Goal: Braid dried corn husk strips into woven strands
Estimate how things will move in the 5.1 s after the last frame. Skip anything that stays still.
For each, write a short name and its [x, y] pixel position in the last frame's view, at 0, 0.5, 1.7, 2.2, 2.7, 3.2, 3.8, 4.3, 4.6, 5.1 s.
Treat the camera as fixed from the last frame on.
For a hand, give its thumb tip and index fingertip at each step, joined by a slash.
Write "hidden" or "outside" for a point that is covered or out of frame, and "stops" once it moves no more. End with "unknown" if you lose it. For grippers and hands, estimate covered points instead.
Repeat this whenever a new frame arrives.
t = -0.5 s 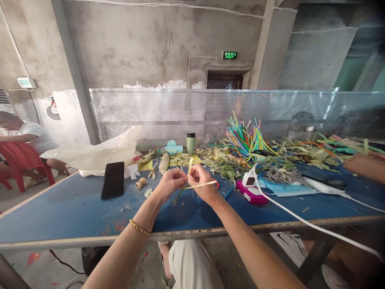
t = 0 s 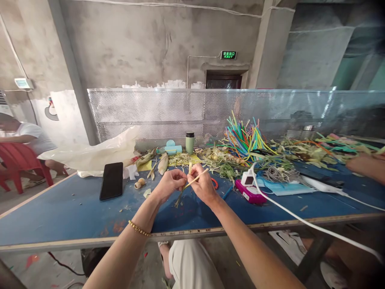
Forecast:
pale corn husk braid: [186, 184] [186, 183] [186, 181] [184, 182] [184, 184] [182, 187] [179, 188] [179, 191] stops
left hand: [189, 182]/[187, 180] [188, 183]/[186, 183] [187, 183]/[188, 181] [190, 179]/[186, 181] [190, 182]/[187, 181] [190, 183]/[186, 184] [189, 181]/[186, 187] [190, 185]/[187, 187] [189, 183]/[183, 188] [190, 181]/[186, 186]
right hand: [189, 176]/[192, 177] [188, 174]/[191, 174] [191, 169]/[195, 172] [188, 175]/[191, 176] [192, 169]/[196, 172] [189, 176]/[189, 176] [190, 177]/[190, 182] [190, 177]/[190, 183] [189, 178]/[188, 184] [188, 176]/[190, 178]

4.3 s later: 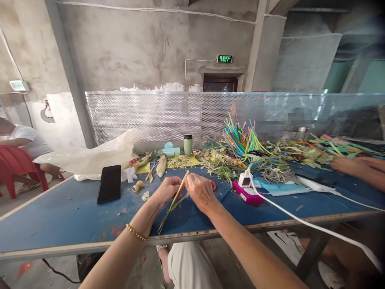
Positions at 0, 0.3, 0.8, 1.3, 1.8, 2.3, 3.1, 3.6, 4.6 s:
pale corn husk braid: [177, 193] [177, 195] [178, 194] [180, 191] [183, 188] [181, 183] [173, 178] [181, 173] [180, 177]
left hand: [189, 187]/[186, 189] [187, 185]/[182, 190] [189, 183]/[185, 187] [190, 185]/[188, 189] [184, 189]/[188, 187] [180, 183]/[181, 183] [178, 172]/[177, 172] [182, 174]/[181, 173] [183, 174]/[181, 177]
right hand: [189, 179]/[188, 185] [187, 180]/[186, 185] [187, 178]/[188, 180] [194, 174]/[194, 179] [193, 174]/[194, 180] [193, 174]/[195, 179] [153, 224]/[154, 232] [180, 160]/[181, 166] [180, 165]/[185, 172]

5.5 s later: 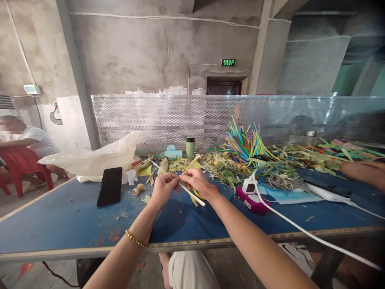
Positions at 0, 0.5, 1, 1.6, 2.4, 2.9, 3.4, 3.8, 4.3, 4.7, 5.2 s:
left hand: [181, 177]/[180, 180] [181, 177]/[179, 180] [183, 179]/[180, 181] [185, 184]/[182, 186] [185, 181]/[182, 184] [181, 180]/[180, 184] [181, 182]/[178, 184] [183, 184]/[180, 186] [179, 184]/[177, 185] [180, 185]/[179, 185] [182, 186]/[181, 186]
right hand: [179, 176]/[184, 181] [178, 175]/[185, 179] [186, 167]/[190, 169] [195, 161]/[198, 163] [188, 164]/[188, 168] [179, 177]/[183, 182] [181, 179]/[181, 182] [188, 174]/[188, 176] [192, 175]/[191, 178] [189, 172]/[188, 174] [188, 173]/[189, 174]

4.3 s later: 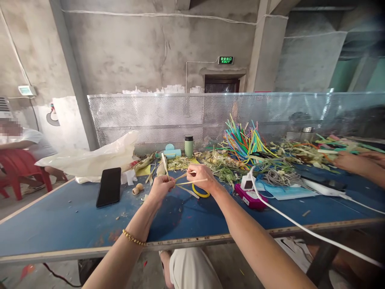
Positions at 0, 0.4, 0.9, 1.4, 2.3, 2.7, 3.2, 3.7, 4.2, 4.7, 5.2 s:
pale corn husk braid: [176, 181] [178, 182] [179, 182] [174, 181] [173, 183] [180, 188] [181, 188] [178, 190] [179, 182] stops
left hand: [178, 183]/[176, 184] [178, 184]/[178, 183] [181, 184]/[179, 184] [175, 181]/[174, 181] [174, 182]/[172, 183] [181, 190]/[181, 190] [181, 190]/[181, 192] [180, 192]/[178, 193] [181, 184]/[179, 184] [181, 181]/[177, 182] [185, 182]/[181, 185]
right hand: [190, 174]/[190, 177] [187, 171]/[187, 173] [187, 171]/[188, 172] [187, 175]/[187, 179] [189, 178]/[189, 181] [191, 180]/[191, 183] [191, 177]/[191, 178] [194, 176]/[195, 181] [184, 169]/[184, 177] [177, 174]/[182, 180] [184, 165]/[190, 171]

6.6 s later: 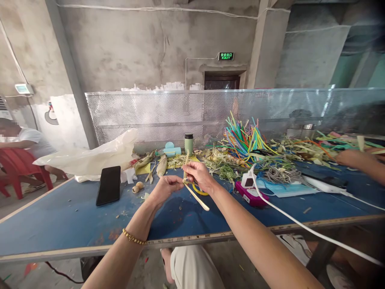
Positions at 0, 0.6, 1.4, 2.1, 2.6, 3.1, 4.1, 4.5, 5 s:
left hand: [188, 186]/[188, 186] [185, 180]/[188, 187] [185, 179]/[183, 187] [183, 176]/[182, 179] [183, 176]/[182, 181] [184, 178]/[181, 180] [183, 181]/[180, 181] [184, 182]/[181, 182] [182, 177]/[180, 179]
right hand: [182, 168]/[185, 172] [177, 172]/[184, 176] [176, 180]/[176, 181] [180, 171]/[178, 173] [178, 171]/[181, 171] [178, 172]/[183, 176] [180, 169]/[186, 170] stops

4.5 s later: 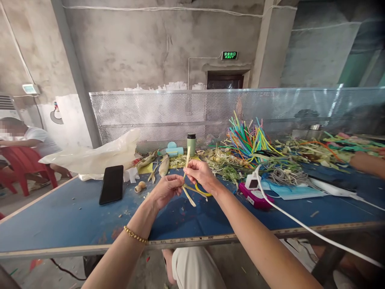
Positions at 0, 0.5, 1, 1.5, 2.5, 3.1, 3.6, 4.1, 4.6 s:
left hand: [187, 182]/[184, 183] [185, 177]/[183, 180] [184, 177]/[181, 179] [184, 179]/[182, 180] [181, 176]/[179, 177] [190, 187]/[186, 191] [184, 178]/[180, 181] [181, 177]/[179, 179] [181, 176]/[178, 179]
right hand: [183, 169]/[188, 172] [184, 168]/[188, 171] [181, 169]/[186, 171] [183, 169]/[187, 171] [181, 170]/[185, 174] [179, 176]/[182, 179] [182, 170]/[185, 177] [182, 178]/[186, 181] [180, 178]/[186, 181]

